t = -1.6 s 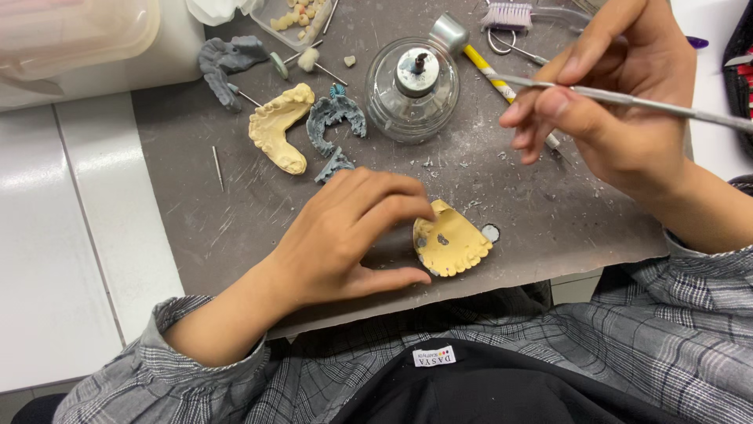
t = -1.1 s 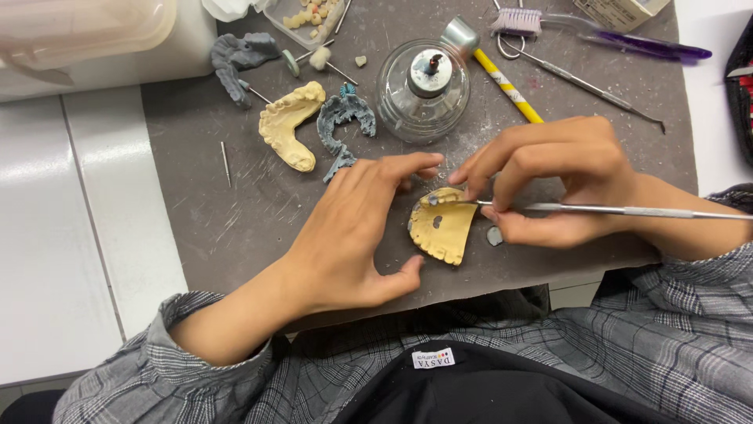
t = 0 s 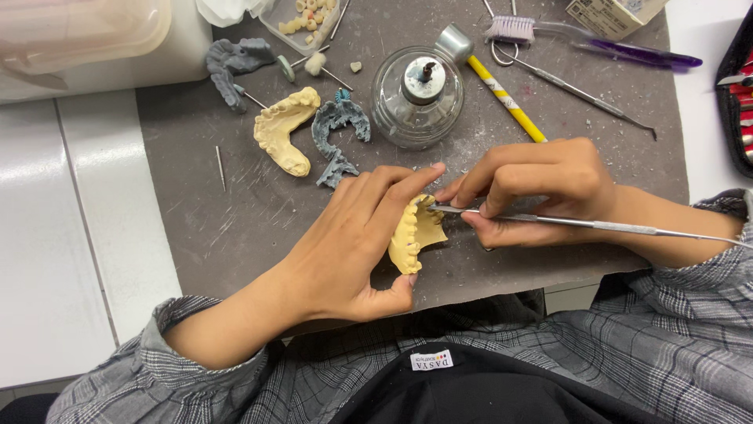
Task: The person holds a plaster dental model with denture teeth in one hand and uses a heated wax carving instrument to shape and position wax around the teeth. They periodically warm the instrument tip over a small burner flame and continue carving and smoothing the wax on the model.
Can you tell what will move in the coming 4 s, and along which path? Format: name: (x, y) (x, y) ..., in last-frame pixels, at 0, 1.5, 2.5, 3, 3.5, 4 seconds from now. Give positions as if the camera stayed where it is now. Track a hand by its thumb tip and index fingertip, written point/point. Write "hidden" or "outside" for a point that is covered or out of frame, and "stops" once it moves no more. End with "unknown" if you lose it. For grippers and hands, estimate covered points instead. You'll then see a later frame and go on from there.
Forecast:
yellow plaster upper dental model with palate hole: (418, 232) (401, 224) (396, 216) (398, 213) (396, 217) (396, 220)
straight steel wax carver: (591, 224) (581, 224) (574, 205) (573, 204) (569, 208) (568, 214)
left hand: (408, 282)/(438, 164) (397, 263)/(423, 180) (389, 256)/(413, 182) (390, 254)/(413, 179) (387, 258)/(413, 183) (387, 265)/(413, 187)
right hand: (476, 221)/(506, 215) (466, 219)/(489, 216) (461, 216)/(483, 211) (459, 214)/(478, 210) (455, 215)/(479, 214) (457, 217)/(473, 216)

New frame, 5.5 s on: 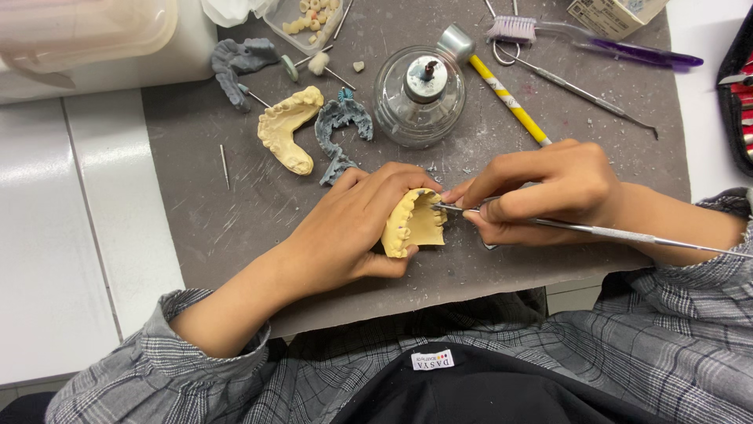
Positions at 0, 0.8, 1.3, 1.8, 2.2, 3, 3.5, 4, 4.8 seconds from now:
yellow plaster upper dental model with palate hole: (414, 221) (416, 217) (413, 205) (417, 213) (419, 218) (419, 216) (417, 218) (422, 249) (408, 248)
straight steel wax carver: (594, 231) (602, 203) (597, 195) (581, 208) (571, 233) (570, 233) (580, 234) (585, 288) (572, 291)
left hand: (404, 265)/(430, 186) (409, 243)/(437, 166) (402, 226)/(425, 157) (405, 253)/(431, 171) (404, 253)/(439, 184) (403, 251)/(442, 184) (406, 254)/(436, 180) (445, 288)/(423, 207) (444, 268)/(408, 222)
right hand: (474, 220)/(491, 218) (485, 210)/(511, 210) (485, 189)/(505, 178) (480, 221)/(488, 212) (465, 244)/(491, 238) (463, 244)/(485, 238) (472, 234)/(499, 231) (499, 279)/(522, 265) (513, 272)/(484, 258)

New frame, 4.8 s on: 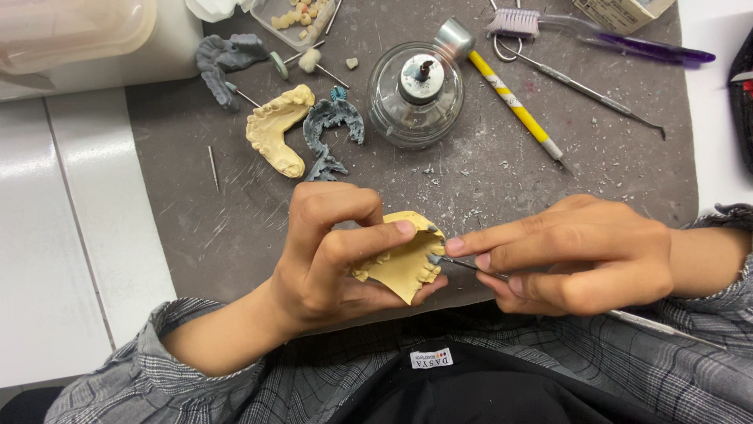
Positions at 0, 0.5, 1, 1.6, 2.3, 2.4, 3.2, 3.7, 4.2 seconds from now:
yellow plaster upper dental model with palate hole: (402, 257) (399, 259) (401, 258) (418, 214) (430, 229) (430, 230) (432, 232) (431, 233) (409, 267)
straight steel wax carver: (586, 304) (584, 305) (593, 300) (608, 293) (602, 296) (602, 299) (603, 298) (600, 298) (597, 306)
left hand: (443, 278)/(402, 229) (450, 285)/(392, 233) (452, 286)/(400, 222) (438, 279)/(415, 137) (438, 302)/(433, 164) (438, 302)/(433, 167) (437, 306)/(438, 168) (441, 303)/(439, 175) (453, 289)/(427, 209)
right hand: (518, 280)/(487, 265) (484, 272)/(518, 266) (492, 277)/(519, 269) (497, 301)/(512, 277) (484, 287)/(520, 280) (484, 287)/(520, 280) (484, 291)/(523, 279) (481, 280)/(518, 275) (482, 286)/(517, 283)

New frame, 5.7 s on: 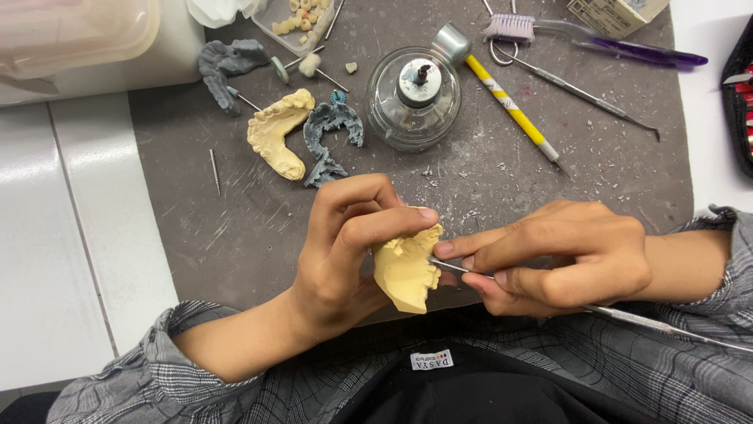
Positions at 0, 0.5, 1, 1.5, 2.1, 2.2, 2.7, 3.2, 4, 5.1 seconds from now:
yellow plaster upper dental model with palate hole: (406, 264) (408, 267) (407, 267) (404, 267) (400, 255) (400, 256) (399, 255) (404, 262) (397, 251) (406, 246)
straight steel wax carver: (591, 309) (593, 302) (585, 310) (587, 309) (586, 304) (588, 304) (588, 304) (589, 304) (573, 304) (663, 197)
left hand: (443, 271)/(419, 212) (437, 269)/(427, 221) (443, 277)/(423, 223) (442, 277)/(413, 224) (451, 276)/(401, 197) (452, 276)/(403, 197) (453, 275)/(401, 199) (438, 265)/(423, 217) (433, 246)/(400, 195) (446, 301)/(409, 190)
right hand: (471, 275)/(519, 274) (482, 279)/(513, 273) (481, 285)/(456, 265) (473, 273)/(531, 271) (475, 280)/(512, 272) (474, 268)/(504, 262) (479, 277)/(531, 274) (473, 277)/(522, 272) (452, 253)/(422, 263) (558, 225)/(539, 182)

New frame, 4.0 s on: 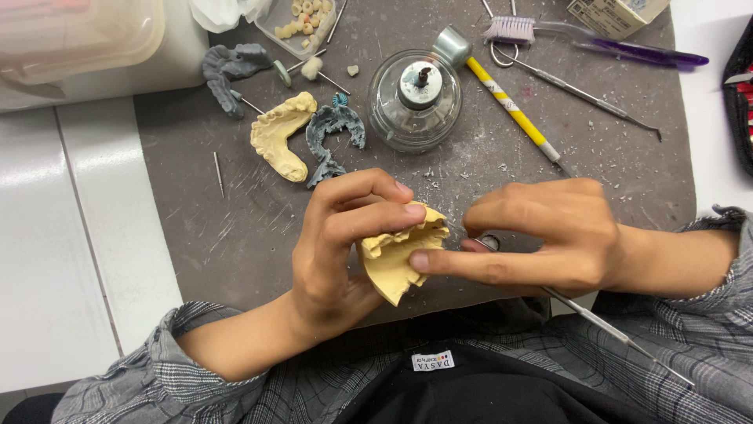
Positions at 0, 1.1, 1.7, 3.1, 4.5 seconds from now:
yellow plaster upper dental model with palate hole: (401, 254) (410, 249) (369, 197) (382, 194) (367, 218)
straight steel wax carver: (576, 307) (667, 201) (475, 215) stops
purple toothbrush: (598, 45) (598, 45) (598, 45) (533, 164) (581, 75)
yellow-handled craft knife: (513, 110) (513, 110) (513, 110) (513, 110) (561, 83)
left hand: (437, 249)/(404, 199) (450, 304)/(412, 194) (414, 233)/(358, 154) (407, 232)/(379, 149) (408, 241)/(386, 169)
right hand: (455, 256)/(426, 266) (562, 229)/(542, 186) (506, 134)/(546, 105) (477, 203)/(464, 198) (566, 93)/(574, 67)

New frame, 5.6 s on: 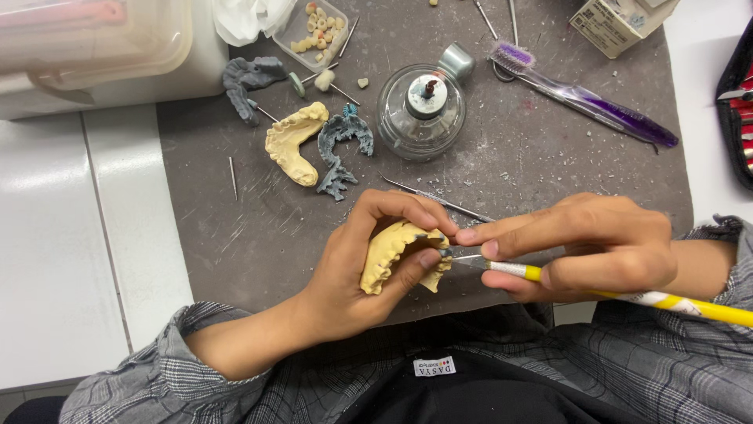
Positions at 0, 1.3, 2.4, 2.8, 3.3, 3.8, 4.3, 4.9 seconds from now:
yellow plaster upper dental model with palate hole: (404, 258) (399, 266) (375, 220) (375, 214) (374, 211) (375, 211) (414, 227) (402, 218)
yellow-handled craft knife: (624, 293) (568, 152) (540, 125) stops
steel wax spatula with hooked tip: (579, 108) (579, 108) (613, 89) (573, 82) (567, 80) (568, 75) (563, 72) (562, 67)
left hand: (435, 255)/(425, 220) (422, 265)/(413, 225) (399, 237)/(368, 181) (400, 227)/(349, 184) (400, 215)/(341, 188) (401, 216)/(347, 184) (422, 248)/(410, 186) (349, 180)/(351, 147)
right hand: (503, 282)/(557, 262) (566, 196)/(610, 185) (584, 130)/(586, 119) (562, 84)/(573, 72) (557, 78)/(572, 79) (561, 73)/(575, 75) (557, 69)/(566, 75) (559, 62)/(566, 73)

